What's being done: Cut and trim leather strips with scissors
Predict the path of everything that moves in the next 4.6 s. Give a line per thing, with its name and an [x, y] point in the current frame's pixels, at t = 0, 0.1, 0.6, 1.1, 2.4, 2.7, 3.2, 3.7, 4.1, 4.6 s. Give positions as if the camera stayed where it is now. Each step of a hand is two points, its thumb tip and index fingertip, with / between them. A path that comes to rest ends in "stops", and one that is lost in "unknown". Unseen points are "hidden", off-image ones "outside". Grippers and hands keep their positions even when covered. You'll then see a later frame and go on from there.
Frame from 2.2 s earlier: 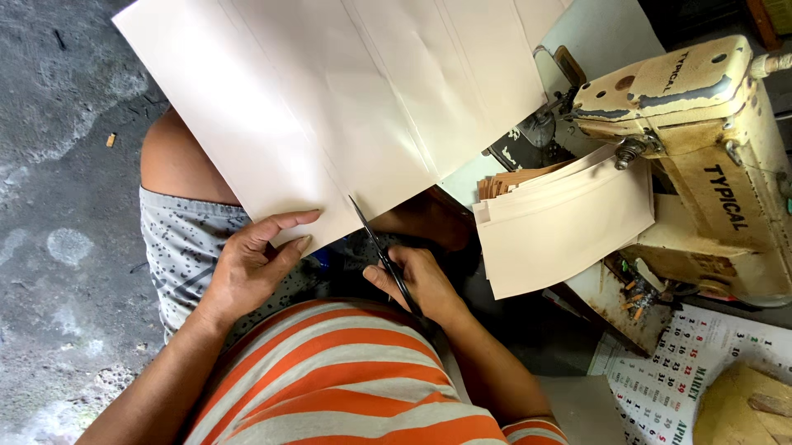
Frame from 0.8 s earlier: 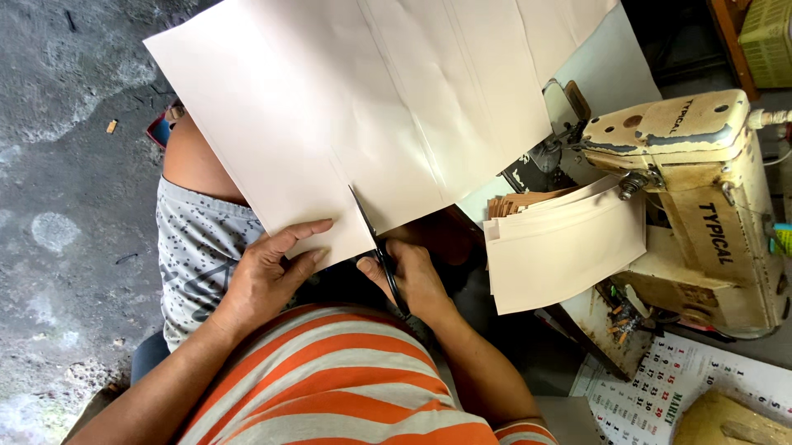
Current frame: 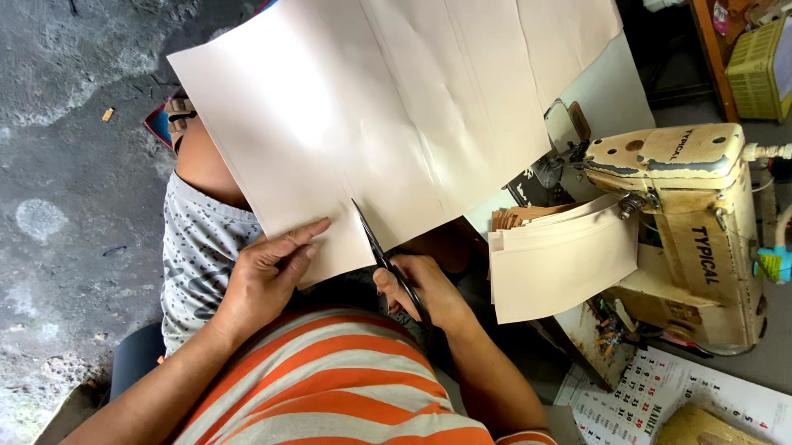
black-handled scissors: [384, 260] [385, 259] [377, 254] [376, 253] [365, 234] [358, 227] [349, 216] [351, 215] [334, 195] [329, 186]
large cream leather sheet: [365, 124] [365, 126] [358, 126] [354, 124] [346, 133] stops
left hand: [316, 245]/[333, 223] [319, 254]/[325, 216] [325, 260]/[326, 221] [321, 258]/[323, 222] [315, 254]/[320, 217] [316, 256]/[319, 216] [313, 257]/[316, 219] [307, 259]/[297, 203] [310, 263]/[301, 206] [306, 266]/[301, 209]
right hand: [373, 268]/[387, 300] [372, 263]/[387, 296] [360, 261]/[382, 279] [360, 260]/[382, 279] [341, 239]/[368, 263] [333, 232]/[360, 253] [321, 219]/[351, 243] [326, 221]/[360, 243] [309, 200]/[347, 227] [304, 192]/[345, 221]

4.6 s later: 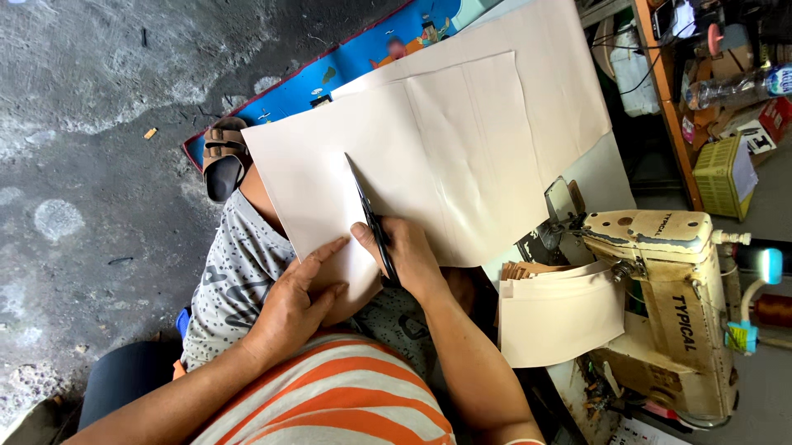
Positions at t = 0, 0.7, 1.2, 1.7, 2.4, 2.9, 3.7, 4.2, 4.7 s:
black-handled scissors: [372, 222] [367, 210] [362, 202] [355, 187] [351, 180] [350, 180] [572, 231] [699, 402] [625, 418]
large cream leather sheet: [402, 177] [401, 179] [408, 179] [440, 166] [458, 152] stops
cream leather strip: hidden hidden hidden [312, 213] [312, 216] [319, 238] [435, 241] [565, 317] [569, 322]
left hand: [340, 290]/[345, 239] [337, 288]/[341, 238] [338, 287]/[339, 235] [338, 287]/[340, 237] [339, 290]/[339, 235] [340, 304]/[341, 255] [384, 328]/[401, 321] [491, 337]/[508, 331] [504, 315]/[508, 302]
right hand: [352, 224]/[380, 254] [344, 209]/[370, 240] [338, 201]/[365, 230] [329, 186]/[360, 217] [325, 179]/[355, 207] [332, 199]/[356, 205] [510, 225]/[530, 242] [662, 364]/[660, 370] [607, 416]/[582, 411]

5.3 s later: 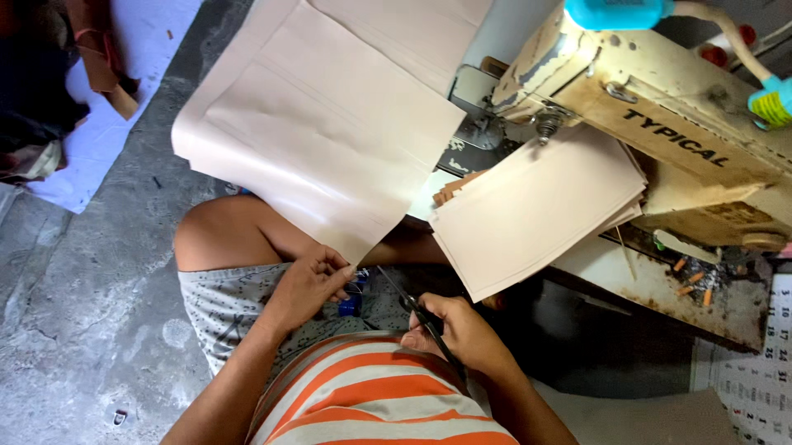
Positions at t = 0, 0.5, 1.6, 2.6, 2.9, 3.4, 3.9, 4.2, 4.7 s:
black-handled scissors: [421, 316] [389, 260] [388, 300] [373, 284] [372, 284] [373, 283] [366, 275] [364, 275] [353, 265]
large cream leather sheet: [322, 136] [326, 133] [289, 151] [288, 158] [288, 156] [286, 153] [284, 153] [281, 153] [278, 155]
left hand: [352, 268]/[346, 273] [312, 254]/[293, 206] [304, 259]/[289, 232] [301, 268]/[288, 241] [303, 269]/[288, 243] [301, 268]/[294, 245] stops
right hand: [400, 340]/[418, 331] [364, 259]/[382, 258] [367, 315]/[380, 304] [352, 296]/[374, 299] [353, 296]/[376, 302] [356, 295]/[378, 304] [348, 286]/[372, 295] [344, 284]/[369, 295] [334, 277]/[361, 288]

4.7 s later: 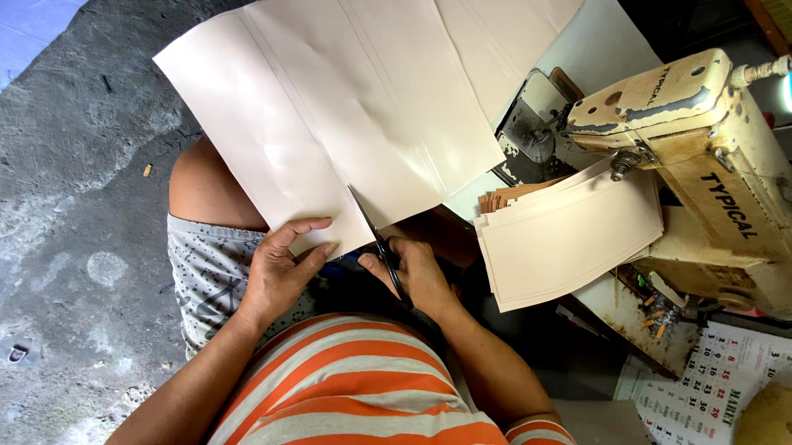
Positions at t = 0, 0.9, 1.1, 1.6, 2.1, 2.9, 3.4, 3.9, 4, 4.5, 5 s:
black-handled scissors: [382, 247] [377, 239] [377, 241] [374, 249] [362, 239] [363, 238] [349, 240] [339, 236] [341, 235] [346, 234] [332, 226]
large cream leather sheet: [334, 109] [329, 112] [326, 117] [321, 123] [311, 131] [306, 131] [293, 137] stops
left hand: [329, 244]/[325, 219] [315, 238]/[315, 203] [310, 231]/[309, 200] [293, 237]/[293, 205] [299, 243]/[293, 209] [291, 235]/[292, 208] [275, 238]/[276, 206] [284, 248]/[260, 201] stops
right hand: [361, 257]/[384, 272] [351, 248]/[379, 263] [359, 252]/[385, 269] [365, 262]/[376, 291] [342, 247]/[370, 264] [344, 250]/[375, 267] [337, 249]/[366, 270] [308, 236]/[340, 253] [315, 238]/[346, 256] [324, 244]/[358, 260] [304, 232]/[341, 251]

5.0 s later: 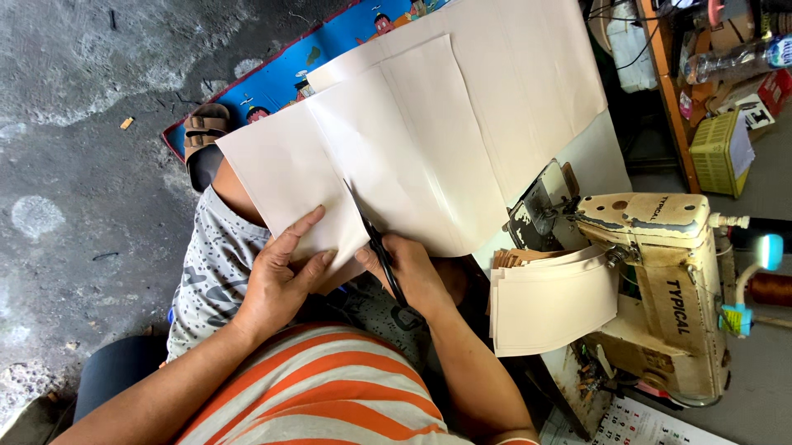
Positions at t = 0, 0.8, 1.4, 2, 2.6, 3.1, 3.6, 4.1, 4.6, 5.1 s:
black-handled scissors: [379, 247] [368, 230] [365, 224] [359, 212] [347, 197] [348, 196] [338, 187] [330, 181] [323, 175] [316, 169]
large cream leather sheet: [369, 163] [367, 165] [366, 166] [365, 164] [365, 165] [367, 166] [368, 163] [371, 161] [391, 146] [391, 141]
left hand: [328, 254]/[320, 206] [328, 254]/[318, 204] [326, 252]/[316, 201] [321, 250]/[309, 200] [317, 251]/[306, 198] [318, 252]/[305, 201] [317, 253]/[303, 200] [314, 252]/[302, 201] [303, 250]/[296, 204] [302, 249]/[294, 205]
right hand: [355, 247]/[378, 271] [348, 237]/[376, 261] [340, 231]/[369, 256] [335, 218]/[366, 242] [323, 202]/[354, 228] [325, 201]/[355, 228] [314, 189]/[349, 214] [300, 184]/[340, 212] [295, 181]/[334, 210] [288, 173]/[330, 202]

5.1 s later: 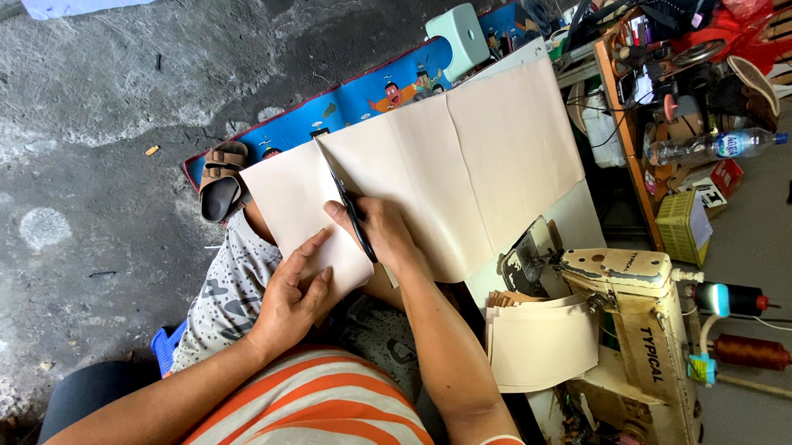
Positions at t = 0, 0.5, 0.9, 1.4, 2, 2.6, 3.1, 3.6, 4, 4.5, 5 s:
black-handled scissors: [348, 204] [363, 202] [570, 352] [622, 438] [461, 395] [445, 385] [449, 376] [447, 371] [438, 356] [433, 355] [452, 383]
large cream leather sheet: [408, 188] [420, 183] [420, 183] [420, 183] [402, 187] [405, 189] [455, 196] [449, 203] [454, 211] [442, 222] [562, 191]
cream leather strip: [307, 222] [321, 233] [458, 298] [564, 359] stops
left hand: [326, 273]/[326, 233] [334, 285]/[345, 248] [398, 347]/[416, 349] [476, 367]/[474, 359] [392, 127]/[382, 108] [404, 127]/[393, 95] [412, 265]/[399, 258] [420, 271]/[411, 257] [435, 257]/[420, 244] [419, 267]/[404, 247] [600, 222]/[650, 171]
right hand: [325, 205]/[354, 234] [337, 215]/[358, 224] [538, 326]/[551, 311] [626, 414]/[627, 432] [453, 408]/[462, 409] [435, 400]/[443, 399] [433, 384]/[449, 390] [429, 372]/[441, 380] [423, 365]/[434, 371] [417, 361]/[428, 367] [434, 381]/[444, 385]

